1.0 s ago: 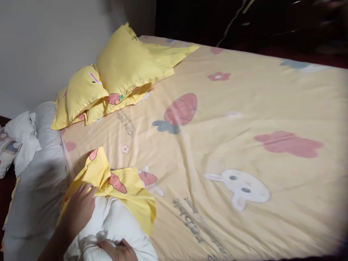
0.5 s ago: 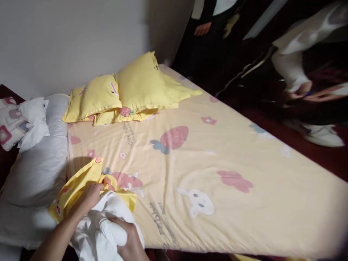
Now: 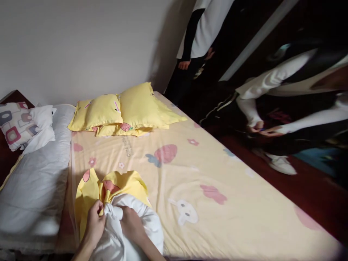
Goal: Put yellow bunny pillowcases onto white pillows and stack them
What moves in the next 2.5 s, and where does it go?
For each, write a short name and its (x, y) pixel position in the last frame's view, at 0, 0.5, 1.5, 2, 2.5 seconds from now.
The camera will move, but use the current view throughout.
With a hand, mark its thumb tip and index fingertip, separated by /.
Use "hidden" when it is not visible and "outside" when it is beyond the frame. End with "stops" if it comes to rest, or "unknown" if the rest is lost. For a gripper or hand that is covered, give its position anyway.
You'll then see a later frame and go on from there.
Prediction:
yellow bunny pillowcase: (106, 188) (100, 184) (103, 181) (92, 185) (91, 194)
white pillow: (128, 228) (117, 223) (122, 216) (115, 212) (115, 224)
left hand: (108, 207)/(106, 211) (94, 202)/(95, 205) (89, 204)/(93, 202) (85, 213)/(88, 215) (88, 219)/(92, 222)
right hand: (118, 214)/(112, 207) (102, 224)/(103, 199) (107, 221)/(98, 210) (88, 213)/(86, 200) (107, 236)/(106, 214)

